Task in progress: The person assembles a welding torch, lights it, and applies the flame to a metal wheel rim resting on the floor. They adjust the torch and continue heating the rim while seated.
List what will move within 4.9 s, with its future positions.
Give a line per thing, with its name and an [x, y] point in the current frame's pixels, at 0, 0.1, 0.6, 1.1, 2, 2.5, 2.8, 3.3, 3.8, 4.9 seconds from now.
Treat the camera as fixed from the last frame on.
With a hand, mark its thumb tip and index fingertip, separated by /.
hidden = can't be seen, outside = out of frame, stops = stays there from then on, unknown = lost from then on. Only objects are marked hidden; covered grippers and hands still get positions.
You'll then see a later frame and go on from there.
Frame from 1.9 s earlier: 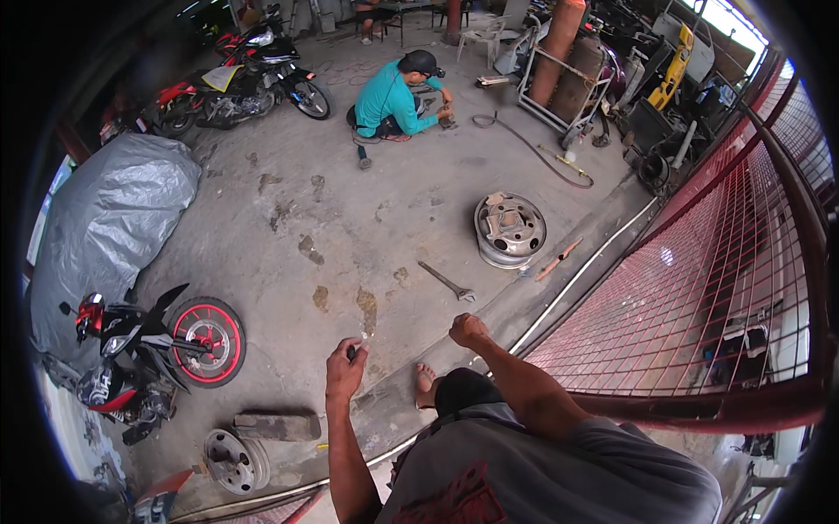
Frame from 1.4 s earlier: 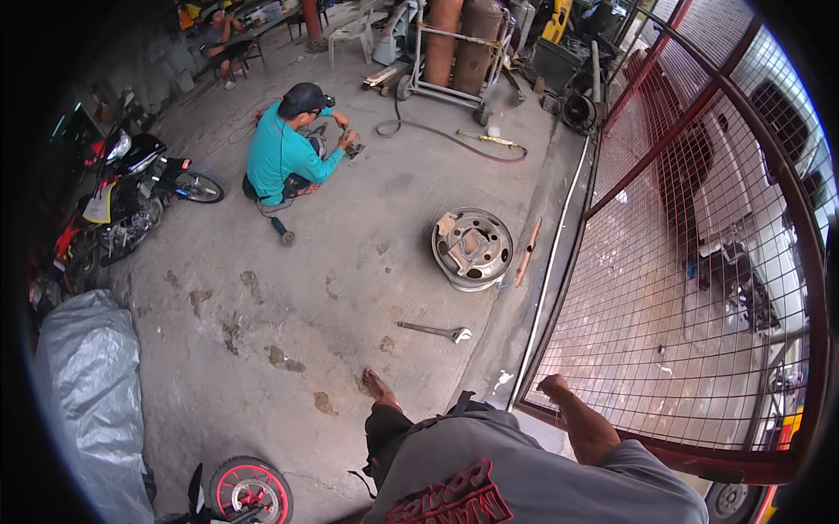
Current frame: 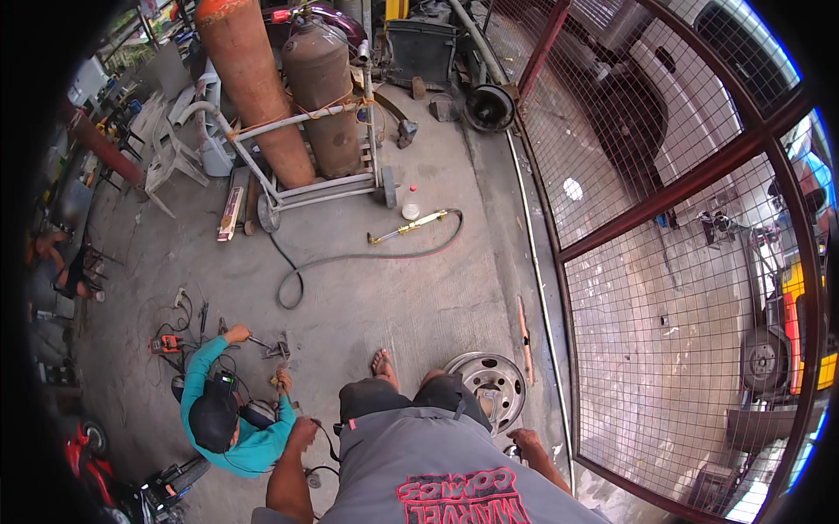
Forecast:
brass cutting torch with hose: [406, 229] [406, 229] [406, 229] [406, 229] [406, 229] [406, 229] [406, 229] [403, 230] [415, 214] [427, 225]
wire tip cleaner set: hidden hidden hidden hidden [461, 143] [446, 162] [444, 164] hidden hidden hidden
left hand: [316, 424]/[317, 429] [299, 364]/[298, 367] [383, 301]/[380, 312] [415, 279]/[418, 288] [467, 234]/[475, 239] [421, 239]/[426, 243] [405, 236]/[412, 243] [406, 230]/[407, 233] [418, 222]/[411, 221] [424, 229]/[426, 234]
right hand: [507, 441]/[504, 434] [500, 440]/[502, 436] [563, 287]/[563, 289] [508, 162]/[506, 166] [454, 167]/[455, 169] [438, 190]/[438, 189] [442, 191]/[441, 192] [424, 184]/[424, 185] [444, 207]/[439, 210] [462, 230]/[452, 225]

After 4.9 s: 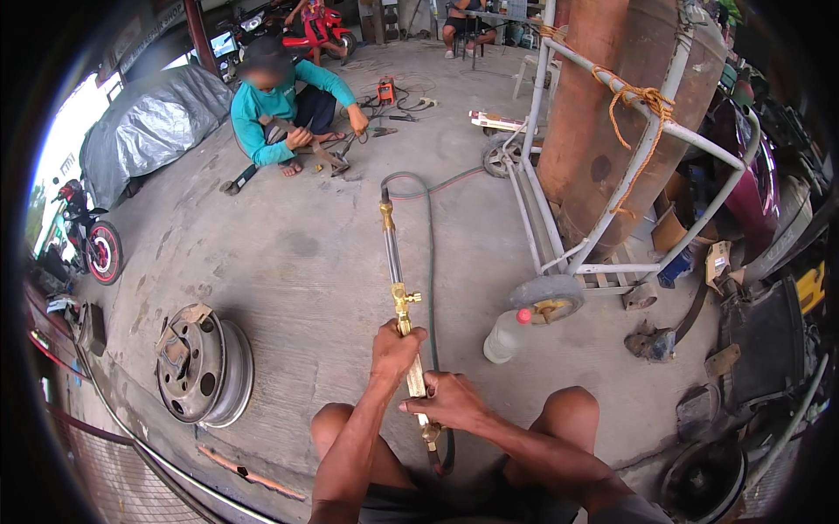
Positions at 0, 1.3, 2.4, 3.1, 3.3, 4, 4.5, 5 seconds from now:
brass cutting torch with hose: [402, 307] [540, 385] [535, 384] [540, 385] [539, 385] [537, 384] [522, 381] [528, 387]
wire tip cleaner set: hidden [662, 305] [654, 293] hidden hidden hidden [724, 355] [646, 301]
left hand: [424, 328]/[414, 334] [513, 408]/[503, 396] [511, 410]/[502, 395] [514, 410]/[502, 399] [514, 409]/[501, 399] [514, 409]/[502, 396] [505, 406]/[495, 393] [508, 411]/[499, 400]
right hand: [400, 409]/[428, 397] [660, 322]/[670, 313] [653, 312]/[662, 305] [655, 322]/[661, 309] [651, 319]/[654, 306] [644, 309]/[653, 302] [736, 355]/[738, 353] [647, 324]/[655, 312]

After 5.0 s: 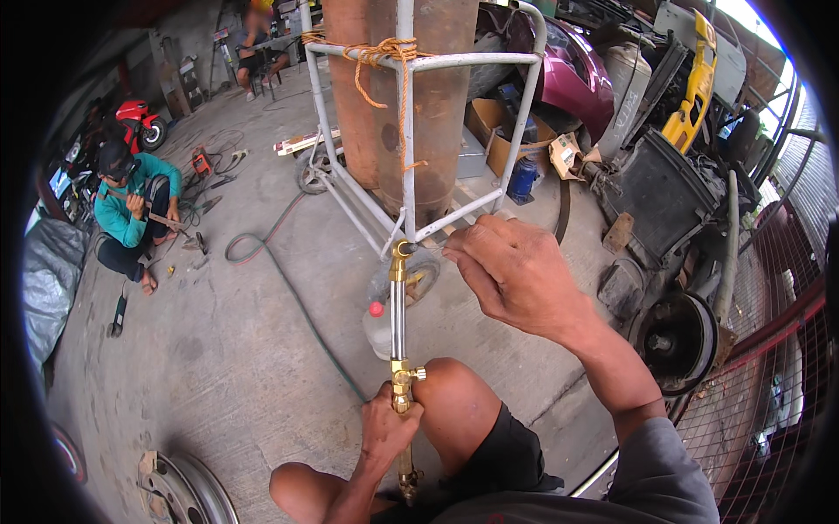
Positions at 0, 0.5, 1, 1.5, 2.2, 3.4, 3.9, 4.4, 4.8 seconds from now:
brass cutting torch with hose: [400, 379] [402, 379] [402, 376] [403, 381] [431, 387] [400, 386] [399, 385] [400, 384] [407, 387]
wire tip cleaner set: [440, 244] [434, 240] [552, 243] [551, 245] [527, 296] [454, 269] [447, 267] [446, 265] [550, 234]
left hand: [414, 404]/[402, 398] [415, 403]/[403, 398] [414, 403]/[399, 401] [414, 405]/[397, 400] [430, 414]/[413, 399] [416, 411]/[408, 397] stops
right hand: [457, 264]/[456, 248] [450, 261]/[452, 246] [460, 259]/[455, 246] [461, 257]/[449, 244] [557, 312]/[554, 298] [471, 285]/[471, 269] [462, 286]/[472, 277] [463, 293]/[471, 284] [489, 286]/[487, 272]

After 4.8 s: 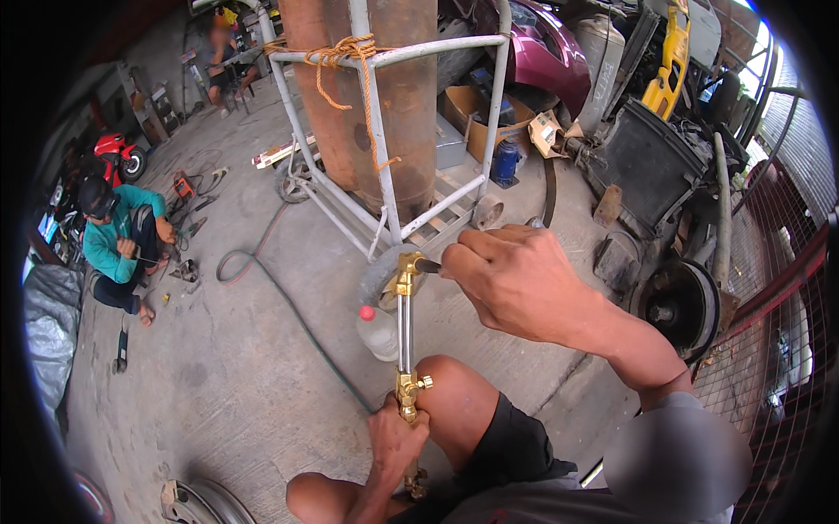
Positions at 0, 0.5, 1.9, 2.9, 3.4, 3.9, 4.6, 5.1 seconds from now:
wire tip cleaner set: [525, 221] [719, 146] [420, 269] [420, 268] [571, 276] [579, 261] [581, 242] [585, 249]
right hand: [471, 280]/[468, 266] [661, 182]/[658, 165] [444, 294]/[440, 277] [445, 294]/[442, 276] [458, 293]/[453, 281] [469, 291]/[460, 273] [470, 293]/[472, 278] [482, 289]/[476, 271]

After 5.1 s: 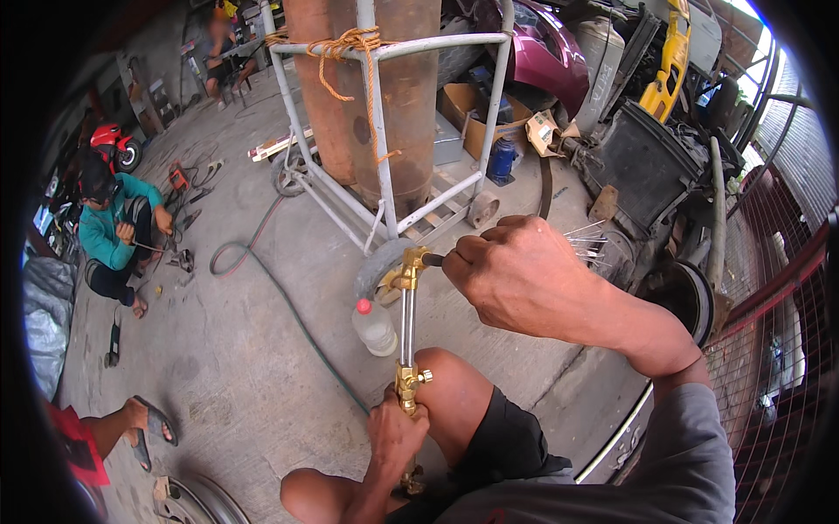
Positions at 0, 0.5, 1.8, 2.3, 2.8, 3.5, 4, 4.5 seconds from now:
wire tip cleaner set: [585, 244] [474, 263] [431, 264] [421, 263] [547, 272] [537, 247] [548, 242] [536, 254]
right hand: [483, 282]/[478, 264] [506, 279]/[509, 269] [457, 288]/[462, 271] [452, 298]/[452, 275] [438, 302]/[442, 281] [438, 278]/[442, 266] [436, 287]/[442, 266] [438, 289]/[436, 270]

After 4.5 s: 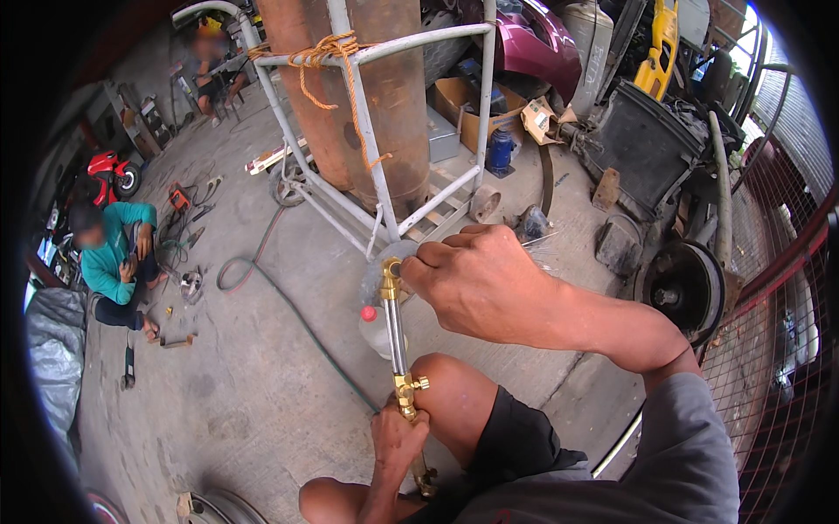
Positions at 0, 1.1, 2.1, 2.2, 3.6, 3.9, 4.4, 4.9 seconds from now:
brass cutting torch with hose: [404, 389] [404, 391] [402, 396] [403, 396] [401, 391] [377, 394] [354, 401] [349, 396]
wire tip cleaner set: [536, 249] [503, 223] [453, 290] [451, 289] [488, 285] [463, 305] [400, 336] [381, 370]
left hand: [419, 414]/[408, 403] [422, 415]/[412, 412] [421, 421]/[413, 418] [421, 421]/[413, 418] [417, 417]/[409, 414] [407, 414]/[399, 402] [402, 407]/[390, 394] [394, 400]/[391, 398]
right hand: [437, 293]/[433, 274] [504, 247]/[501, 198] [465, 302]/[455, 282] [461, 302]/[451, 281] [475, 213]/[465, 219] [464, 227]/[453, 234] [394, 280]/[385, 285] [372, 321]/[364, 332]

